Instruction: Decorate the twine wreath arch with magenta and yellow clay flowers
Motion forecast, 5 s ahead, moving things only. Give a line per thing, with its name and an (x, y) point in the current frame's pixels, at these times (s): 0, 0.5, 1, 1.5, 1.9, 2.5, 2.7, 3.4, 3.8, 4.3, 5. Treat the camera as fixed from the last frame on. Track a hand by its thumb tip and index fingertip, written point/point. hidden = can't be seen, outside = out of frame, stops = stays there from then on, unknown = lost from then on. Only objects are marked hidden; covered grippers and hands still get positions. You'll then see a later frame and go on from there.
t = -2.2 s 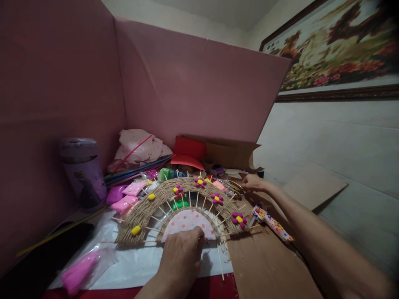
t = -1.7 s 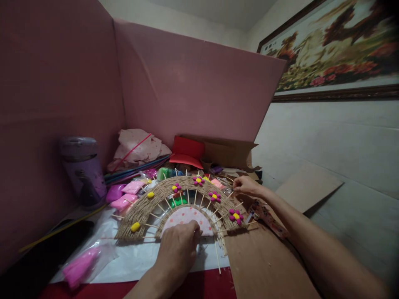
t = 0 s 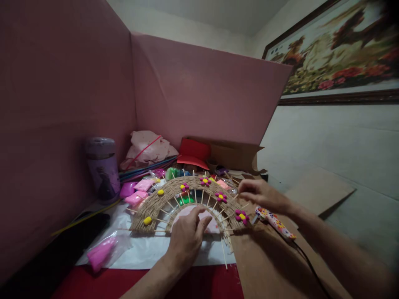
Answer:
small wooden stick: (236, 197) (211, 203) (200, 187) (196, 179) stops
left hand: (207, 217)/(207, 213) (198, 213)/(199, 218) (197, 218)/(199, 219) (199, 222)/(199, 228) (198, 224)/(200, 229) stops
right hand: (242, 194)/(241, 197) (216, 200)/(206, 194) (210, 189)/(206, 190) (204, 179)/(203, 179) (202, 181)/(203, 179) (204, 179)/(203, 179) (204, 179)/(203, 179) (204, 173)/(201, 176) stops

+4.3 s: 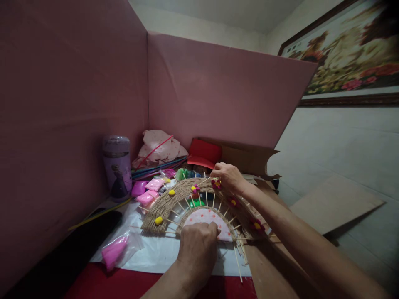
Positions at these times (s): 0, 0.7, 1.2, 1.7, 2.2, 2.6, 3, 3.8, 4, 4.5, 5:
small wooden stick: (204, 180) (204, 181) (206, 181) (206, 182) (206, 181) (206, 182) (206, 182) (214, 168) (215, 171) (205, 182) (204, 185)
left hand: (212, 230)/(213, 236) (212, 231)/(213, 237) (213, 231)/(213, 237) (213, 232)/(214, 237) (212, 232)/(213, 237) (212, 233)/(213, 238) (212, 233)/(213, 238) (214, 232)/(214, 238) (214, 233)/(213, 236) (214, 232)/(213, 236) (205, 232)/(207, 230)
right hand: (217, 176)/(212, 178) (216, 177)/(212, 178) (217, 177)/(214, 178) (216, 179)/(214, 180) (218, 177)/(214, 179) (216, 179)/(214, 180) (216, 180)/(214, 180) (220, 184)/(213, 179) (210, 188)/(209, 169) (211, 179)/(208, 182) (209, 181)/(206, 184)

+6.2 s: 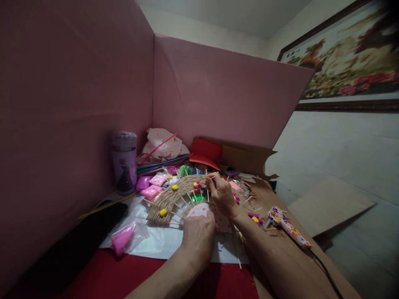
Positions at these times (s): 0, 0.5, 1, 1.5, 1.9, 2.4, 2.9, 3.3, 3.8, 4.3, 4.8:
small wooden stick: (205, 181) (201, 190) (203, 186) (202, 186) (204, 183) (204, 181) (205, 182) (205, 182) (203, 183) stops
right hand: (208, 179)/(206, 182) (202, 187)/(200, 189) (207, 184)/(204, 185) (207, 184)/(204, 186) (208, 183)/(205, 185) (210, 181)/(207, 184) (210, 181)/(207, 184) (210, 181)/(207, 184) (209, 182)/(206, 184) stops

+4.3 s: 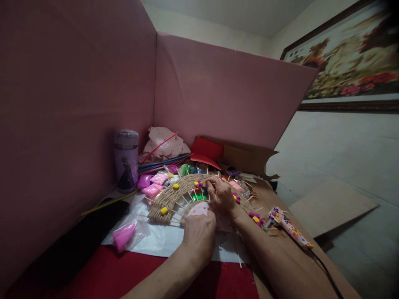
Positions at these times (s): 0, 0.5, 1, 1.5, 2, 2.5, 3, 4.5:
small wooden stick: (204, 184) (204, 184) (207, 182) (205, 189) (203, 188) (205, 187) (203, 188) (253, 186)
left hand: (208, 223)/(210, 221) (208, 223)/(210, 222) (208, 222)/(210, 221) (203, 220)/(207, 220) (203, 217)/(207, 216) (206, 213)/(207, 216) (207, 213)/(208, 216) (213, 198)/(213, 205)
right hand: (209, 183)/(206, 184) (209, 183)/(205, 184) (214, 189)/(207, 183) (212, 204)/(205, 196) (210, 205)/(203, 196) (212, 202)/(204, 195) (211, 202)/(204, 194) (255, 188)/(257, 189)

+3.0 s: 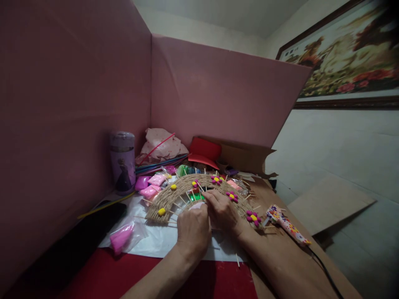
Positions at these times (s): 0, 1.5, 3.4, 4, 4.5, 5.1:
small wooden stick: (200, 188) (251, 185) hidden hidden hidden hidden
small bag of magenta clay: (170, 169) (170, 169) (169, 169) (173, 155) (210, 209) (204, 216)
left hand: (204, 213)/(206, 215) (210, 198)/(210, 205) (168, 164)/(162, 163) (172, 148)/(171, 152) (211, 194)/(205, 204) (206, 204)/(203, 207)
right hand: (208, 202)/(201, 194) (253, 187)/(255, 188) (177, 283)/(179, 280) (180, 272)/(178, 267) (207, 222)/(207, 211) (207, 216)/(201, 211)

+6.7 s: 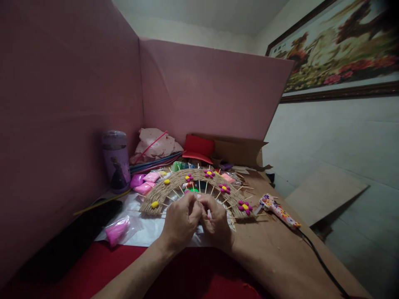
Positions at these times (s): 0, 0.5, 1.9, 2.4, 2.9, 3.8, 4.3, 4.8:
small bag of magenta clay: (204, 211) (197, 203) (183, 192) (192, 205) (192, 209) stops
left hand: (197, 202)/(197, 211) (196, 201)/(194, 210) (195, 200)/(193, 212) (189, 189)/(190, 194) (191, 192)/(190, 199) stops
right hand: (199, 207)/(196, 207) (199, 204)/(196, 206) (199, 211)/(189, 199) (200, 201)/(194, 202) (197, 201)/(196, 198) (197, 198)/(193, 192) (199, 197)/(196, 194) (198, 199)/(196, 196)

